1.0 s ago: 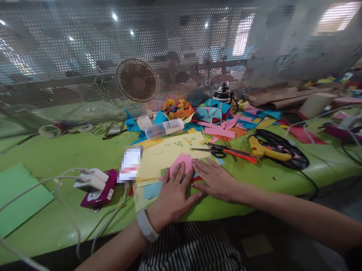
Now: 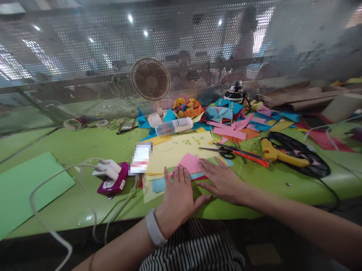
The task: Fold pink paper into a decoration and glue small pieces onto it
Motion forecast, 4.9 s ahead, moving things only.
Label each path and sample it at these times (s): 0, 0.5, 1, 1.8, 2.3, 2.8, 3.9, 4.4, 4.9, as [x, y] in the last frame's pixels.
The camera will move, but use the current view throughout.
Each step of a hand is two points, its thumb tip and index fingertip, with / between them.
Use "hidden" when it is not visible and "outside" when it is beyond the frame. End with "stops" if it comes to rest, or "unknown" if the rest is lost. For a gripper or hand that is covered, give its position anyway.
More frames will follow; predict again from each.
left hand: [209, 195]/[187, 170] [180, 183]/[175, 172] [176, 171]/[174, 174] [161, 177]/[158, 180] [220, 193]/[201, 163] [219, 201]/[191, 170] unknown

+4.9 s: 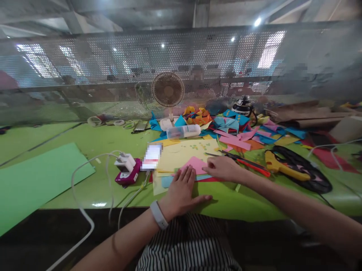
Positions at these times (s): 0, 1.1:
left hand: [209, 199]/[197, 170] [202, 176]/[194, 178]
right hand: [205, 167]/[212, 169] [202, 177]/[212, 176]

